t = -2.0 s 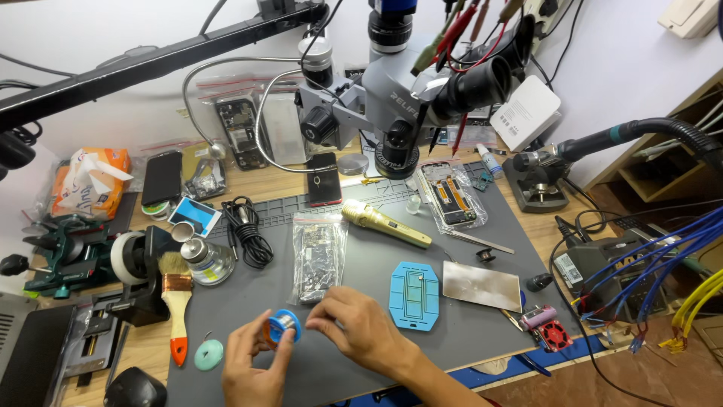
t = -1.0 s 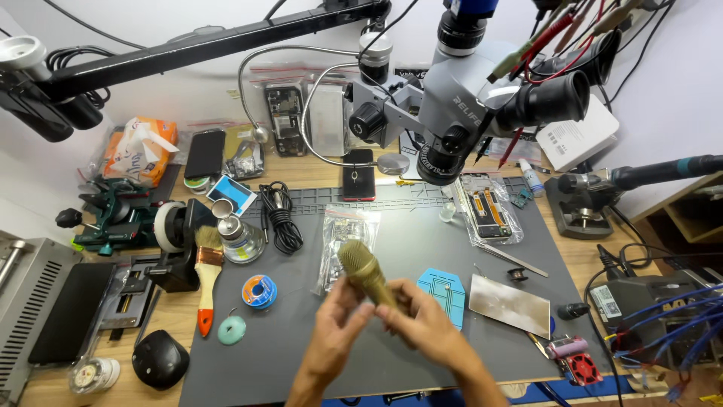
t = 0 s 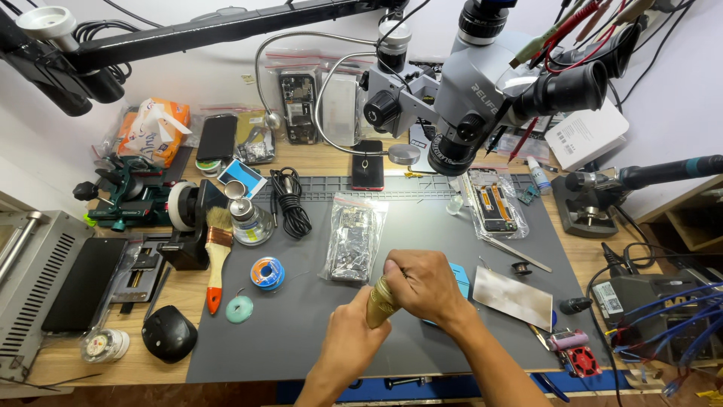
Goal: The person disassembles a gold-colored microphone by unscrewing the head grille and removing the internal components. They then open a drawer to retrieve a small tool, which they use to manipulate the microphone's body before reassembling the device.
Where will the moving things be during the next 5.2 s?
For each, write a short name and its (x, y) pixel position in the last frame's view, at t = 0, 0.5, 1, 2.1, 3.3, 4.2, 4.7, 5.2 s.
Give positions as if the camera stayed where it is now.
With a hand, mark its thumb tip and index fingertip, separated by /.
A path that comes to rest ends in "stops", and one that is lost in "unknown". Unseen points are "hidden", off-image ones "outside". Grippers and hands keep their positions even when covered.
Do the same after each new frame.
gold microphone body: (374, 315) (347, 315) (341, 316) (334, 314) (334, 316) (332, 315) (332, 320) (326, 312)
gold microphone head grille: (387, 291) (387, 280) (382, 279) (377, 276) (380, 279) (379, 278) (382, 285) (384, 282)
left hand: (380, 323)/(374, 315) (367, 314)/(362, 301) (365, 314)/(354, 301) (354, 311)/(347, 302) (353, 312)/(347, 303) (353, 316)/(346, 304) (353, 319)/(350, 306) (353, 311)/(349, 293)
right hand: (392, 266)/(408, 282) (397, 296)/(376, 267) (391, 266)/(386, 261) (378, 278)/(375, 247) (373, 285)/(371, 272) (368, 296)/(366, 253) (376, 299)/(364, 273) (378, 303)/(366, 259)

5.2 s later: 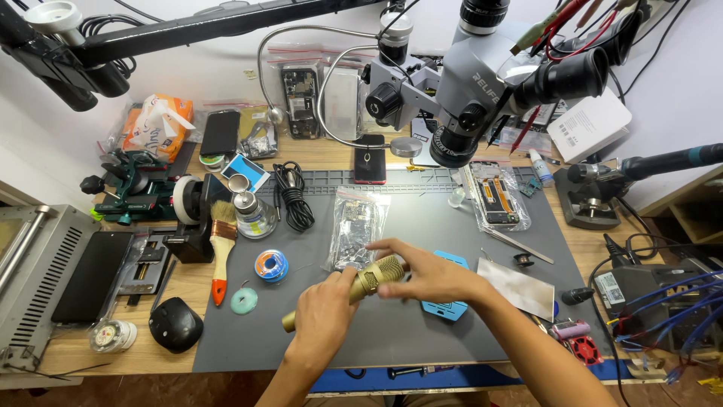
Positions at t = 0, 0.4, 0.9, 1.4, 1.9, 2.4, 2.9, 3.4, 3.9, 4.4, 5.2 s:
gold microphone body: (327, 302) (349, 312) (376, 315) (387, 317) (383, 320) (385, 321) (388, 322) (385, 319) (396, 308) (403, 313) (398, 311)
gold microphone head grille: (384, 271) (387, 261) (392, 250) (396, 254) (393, 250) (392, 252) (399, 249) (404, 248) (418, 233) (427, 221) (427, 221)
left hand: (354, 303)/(349, 284) (387, 296)/(362, 284) (394, 285)/(385, 282) (387, 283)/(399, 285) (388, 284)/(402, 280) (393, 290)/(398, 282) (398, 298)/(403, 289) (387, 296)/(401, 281) (407, 325)/(404, 301) (416, 335)/(407, 300) (406, 317)/(397, 289)
right hand: (379, 292)/(366, 250) (394, 252)/(385, 236) (402, 250)/(392, 228) (405, 252)/(396, 225) (401, 243)/(395, 227) (402, 236)/(392, 234) (407, 233)/(397, 232) (413, 230)/(405, 227) (413, 229)/(419, 216) (420, 299)/(411, 270) (440, 320)/(440, 293)

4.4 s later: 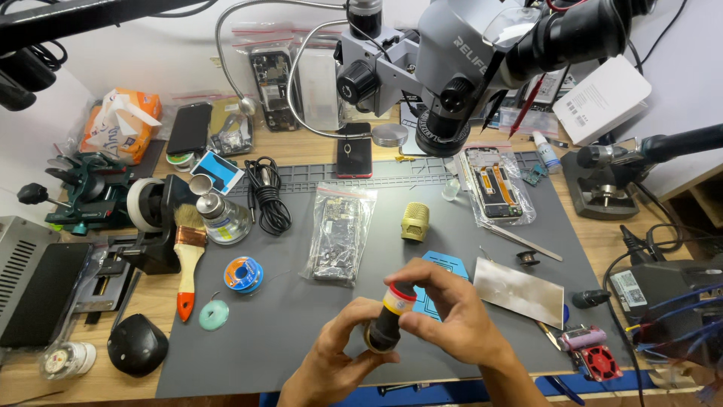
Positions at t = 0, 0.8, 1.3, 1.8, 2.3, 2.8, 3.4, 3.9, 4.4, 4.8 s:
gold microphone body: (383, 332) (376, 330) (365, 327) (340, 307) (357, 306) (352, 299) (375, 293) (374, 314) (374, 308) (394, 309)
left hand: (399, 356)/(387, 316) (388, 335)/(374, 304) (319, 293)/(346, 282) (282, 294)/(310, 273) (302, 309)/(317, 286) (310, 305)/(312, 305) (345, 320)/(326, 291) (364, 353)/(343, 328) (351, 343)/(329, 321) (361, 348)/(348, 323)
right hand: (401, 316)/(392, 280) (426, 342)/(425, 308) (361, 318)/(358, 254) (375, 343)/(376, 309) (401, 319)/(407, 295) (373, 297)/(381, 262) (425, 275)/(418, 258) (415, 281)/(394, 266) (425, 285)/(413, 262) (443, 287)/(436, 259)

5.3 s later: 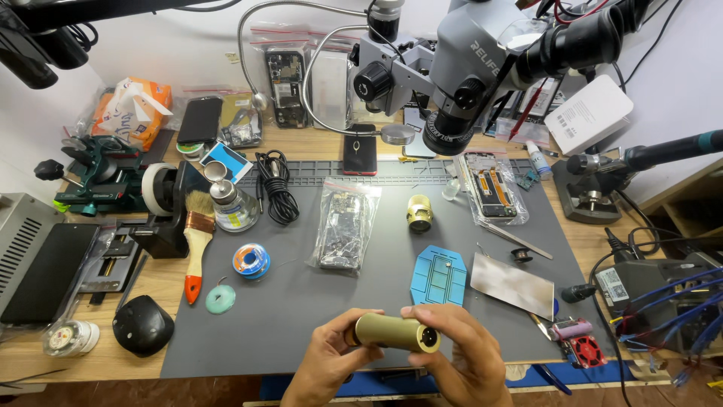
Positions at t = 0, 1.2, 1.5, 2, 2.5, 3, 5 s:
gold microphone body: (392, 332) (405, 311) (406, 311) (401, 312) (414, 313) (431, 313) (395, 328)
left hand: (384, 352)/(385, 319) (377, 344)/(367, 310) (373, 342)/(366, 315) (365, 332)/(358, 312) (438, 306)/(452, 304) (385, 340)/(403, 311) (436, 344)/(405, 306)
right hand: (412, 351)/(423, 314) (453, 297)/(442, 277) (451, 299)/(441, 281) (443, 303)/(437, 288) (433, 283)/(418, 285) (389, 308)/(410, 295) (369, 363)/(381, 366)

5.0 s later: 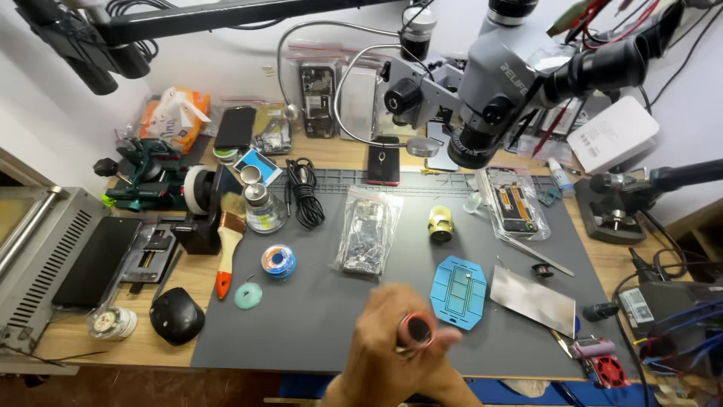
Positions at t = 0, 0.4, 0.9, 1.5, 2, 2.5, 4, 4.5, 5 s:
gold microphone body: (415, 333) (496, 270) (502, 290) (404, 287) (425, 259) (388, 271) (397, 266) (391, 264) (402, 269)
left hand: (457, 347)/(428, 311) (351, 302)/(351, 275) (366, 313)/(366, 296) (411, 322)/(417, 309) (373, 285)/(360, 265) (355, 284)/(351, 269) (358, 289)/(356, 267) (353, 288)/(348, 264) (254, 337)/(256, 349)
right hand: (387, 368)/(398, 372) (481, 250)/(528, 206) (496, 245)/(485, 240) (411, 249)/(394, 236) (416, 279)/(407, 252) (395, 278)/(389, 257) (473, 313)/(468, 305) (467, 309)/(461, 300) (424, 294)/(417, 286)

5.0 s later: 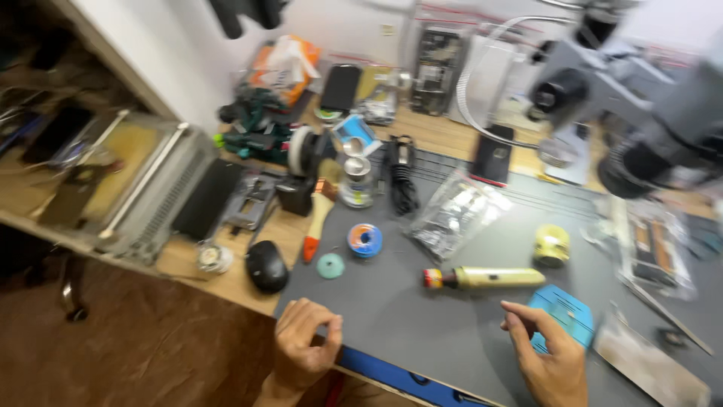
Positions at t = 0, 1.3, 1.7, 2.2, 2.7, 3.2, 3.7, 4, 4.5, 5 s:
white drawer with tools: hidden (266, 310) (223, 328) (196, 337) (193, 344) (189, 340) (186, 339) (175, 340) (205, 326) (156, 315)
left hand: (334, 314)/(333, 325) (262, 298)/(261, 295) (224, 349)/(230, 349) (172, 365)/(179, 345) (165, 375)/(170, 368) (163, 372)/(170, 364) (162, 369)/(168, 362) (152, 371)/(160, 365) (95, 300)/(93, 284) (107, 287)/(107, 264)
right hand: (513, 319)/(506, 306) (240, 355)/(250, 326) (234, 384)/(236, 364) (231, 394)/(244, 380) (216, 397)/(229, 401) (216, 357)/(226, 345) (229, 348)/(233, 339) (144, 405)/(163, 374) (200, 356)/(209, 341) (78, 306)/(69, 288)

